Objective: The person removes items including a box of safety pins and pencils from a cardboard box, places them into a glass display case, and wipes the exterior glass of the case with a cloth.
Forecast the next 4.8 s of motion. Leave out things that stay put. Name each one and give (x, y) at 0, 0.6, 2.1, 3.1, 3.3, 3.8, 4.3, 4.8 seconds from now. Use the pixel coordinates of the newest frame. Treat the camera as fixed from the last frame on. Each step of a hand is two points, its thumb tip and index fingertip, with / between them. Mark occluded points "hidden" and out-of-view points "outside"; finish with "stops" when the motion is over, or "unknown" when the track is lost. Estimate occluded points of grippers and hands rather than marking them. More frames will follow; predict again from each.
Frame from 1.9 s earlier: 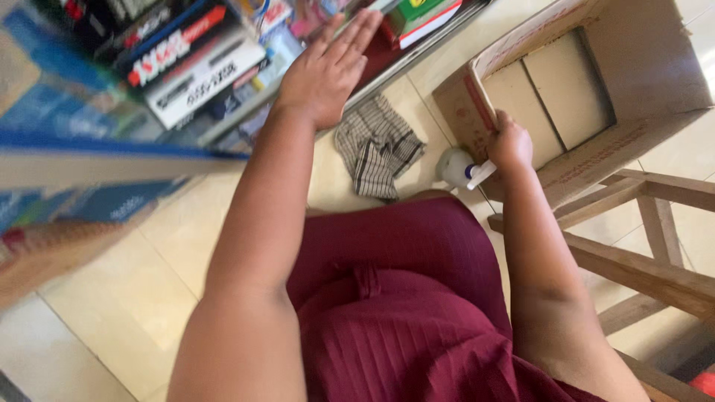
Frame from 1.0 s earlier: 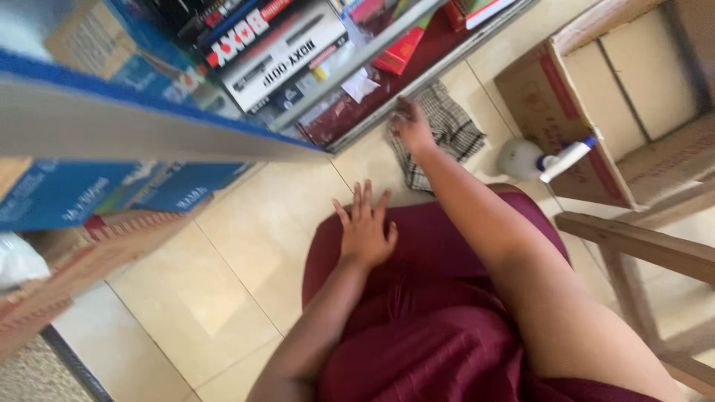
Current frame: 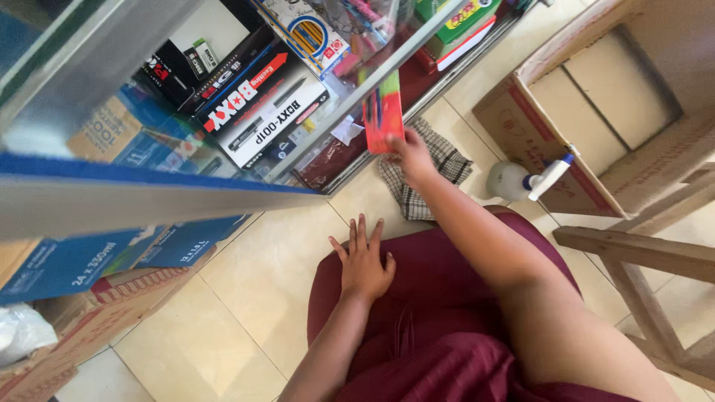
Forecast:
red and green pen box: (382, 112) (403, 231) (393, 239) (404, 226) (398, 223) (395, 218) (390, 220) (389, 214)
left hand: (389, 255)/(378, 220) (372, 239)/(354, 215) (375, 229)/(368, 210) (377, 222)/(376, 218) (375, 223)/(363, 212) (375, 226)/(354, 215) stops
right hand: (391, 137)/(393, 131) (430, 241)/(432, 216) (429, 262)/(415, 270) (438, 239)/(450, 203) (437, 230)/(450, 198) (434, 228)/(440, 200) (433, 221)/(430, 203) (428, 225)/(429, 193)

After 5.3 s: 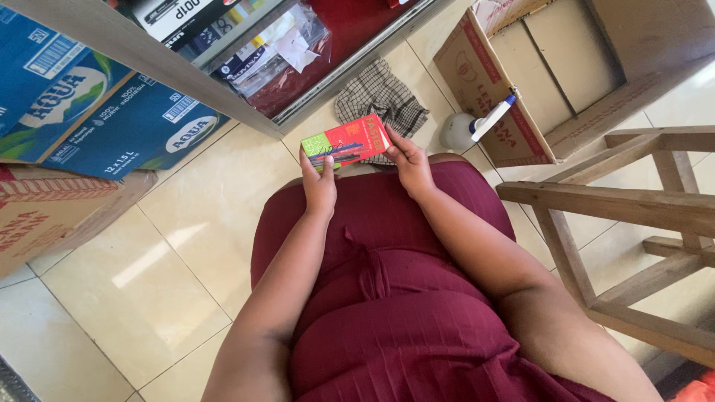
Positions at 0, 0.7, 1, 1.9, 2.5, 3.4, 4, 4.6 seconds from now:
red and green pen box: (345, 144) (341, 140) (349, 146) (355, 38) (361, 2) outside stops
left hand: (328, 157)/(304, 142) (326, 156)/(307, 145) (334, 163)/(308, 140) (336, 157)/(320, 119) (336, 159)/(322, 123) stops
right hand: (389, 148)/(387, 127) (379, 155)/(379, 130) (386, 145)/(390, 139) (384, 48)/(397, 34) (363, 9)/outside outside outside outside

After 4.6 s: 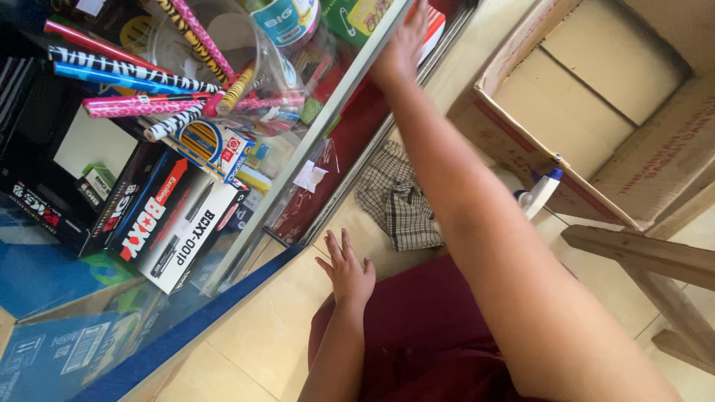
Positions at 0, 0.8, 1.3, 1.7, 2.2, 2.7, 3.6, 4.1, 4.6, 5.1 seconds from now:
green safety pin box: (366, 16) (371, 129) (377, 294) (385, 300) (374, 299) (367, 296) (365, 298) (368, 295) (383, 316) (388, 316)
left hand: (367, 260)/(341, 231) (365, 256)/(340, 227) (338, 302)/(376, 269) (365, 334)/(377, 279) (373, 314)/(344, 275) (350, 303)/(349, 270) (339, 299)/(356, 271) (393, 306)/(311, 279) (385, 343)/(335, 275) (393, 348)/(336, 277)
right hand: (356, 45)/outside (382, 184)/(398, 114) (428, 342)/(386, 290) (408, 320)/(408, 240) (397, 339)/(402, 269) (399, 350)/(396, 280) (409, 326)/(392, 277) (415, 294)/(397, 268) (403, 323)/(390, 246) (416, 331)/(377, 238)

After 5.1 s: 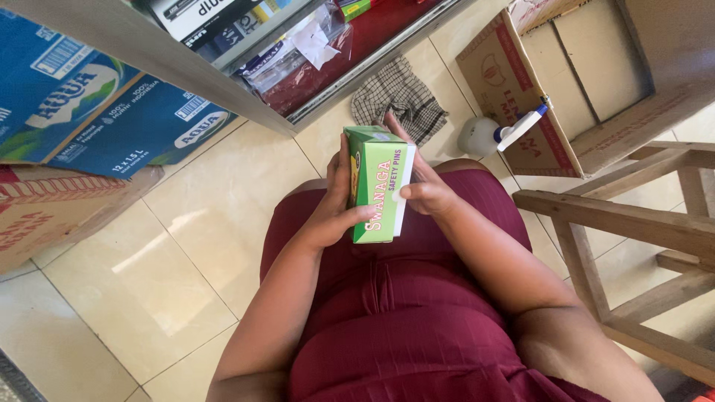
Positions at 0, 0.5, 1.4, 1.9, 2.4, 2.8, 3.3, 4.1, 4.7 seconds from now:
green safety pin box: (378, 184) (378, 181) (344, 152) (346, 153) (347, 153) (357, 169) (357, 180) (357, 179) (337, 152)
checkered cloth: (398, 103) (398, 103) (399, 116) (350, 129) (351, 100) (349, 123) (347, 126) (353, 128) (370, 141)
left hand: (374, 211)/(339, 138) (372, 203)/(342, 135) (333, 168)/(318, 150) (354, 167)/(329, 141) (348, 165)/(333, 143) (352, 175)/(336, 141) (361, 175)/(345, 140) (357, 183)/(340, 147) (339, 169)/(317, 139)
right hand: (404, 195)/(390, 117) (409, 184)/(390, 115) (393, 138)/(384, 121) (339, 177)/(332, 137) (360, 138)/(352, 97) (346, 127)/(347, 107) (319, 158)/(313, 136) (316, 150)/(325, 120) (369, 128)/(371, 123)

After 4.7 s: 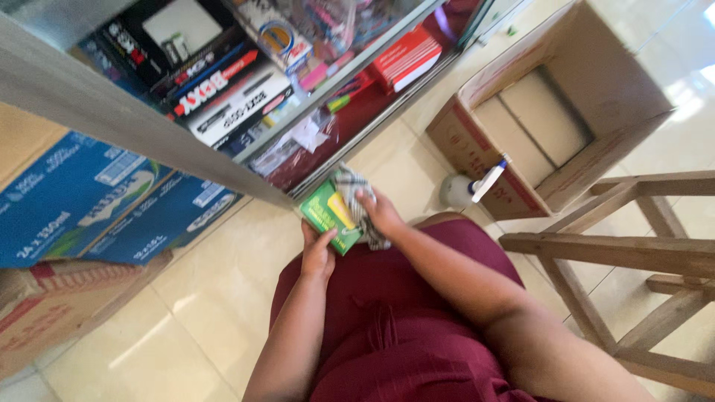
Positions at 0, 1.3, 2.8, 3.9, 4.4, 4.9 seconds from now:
green safety pin box: (333, 217) (343, 224) (370, 149) (442, 24) (437, 25) (448, 27)
checkered cloth: (361, 203) (389, 193) (394, 210) (399, 200) stops
left hand: (336, 231)/(313, 208) (340, 234)/(352, 217) (348, 194)/(325, 188) (403, 91)/(408, 45) (398, 88)/(397, 38) (398, 86)/(400, 35)
right hand: (359, 193)/(359, 188) (378, 223)/(396, 187) (373, 197)/(377, 185) (365, 193)/(376, 169) (360, 195)/(370, 171) (358, 195)/(364, 175)

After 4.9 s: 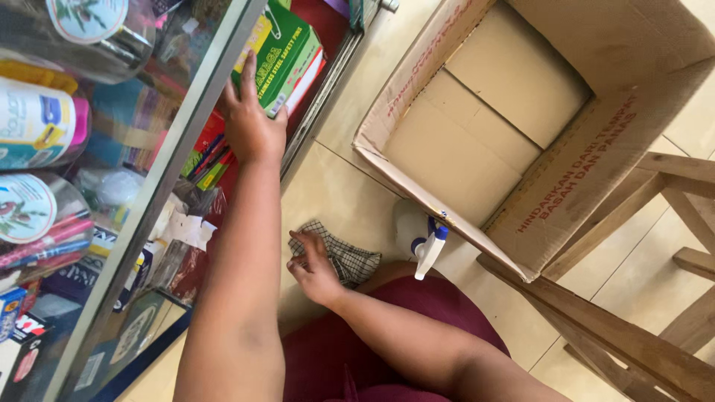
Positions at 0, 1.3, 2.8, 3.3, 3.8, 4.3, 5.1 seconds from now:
green safety pin box: (274, 56) (299, 97) stops
left hand: (285, 109)/(244, 48) (375, 57)/(392, 1) outside outside outside outside outside
right hand: (292, 263)/(293, 232) (272, 282)/(280, 246) (277, 283)/(282, 252) (277, 286)/(281, 256) (283, 286)/(284, 256) (279, 287)/(286, 255) (286, 286)/(290, 256)

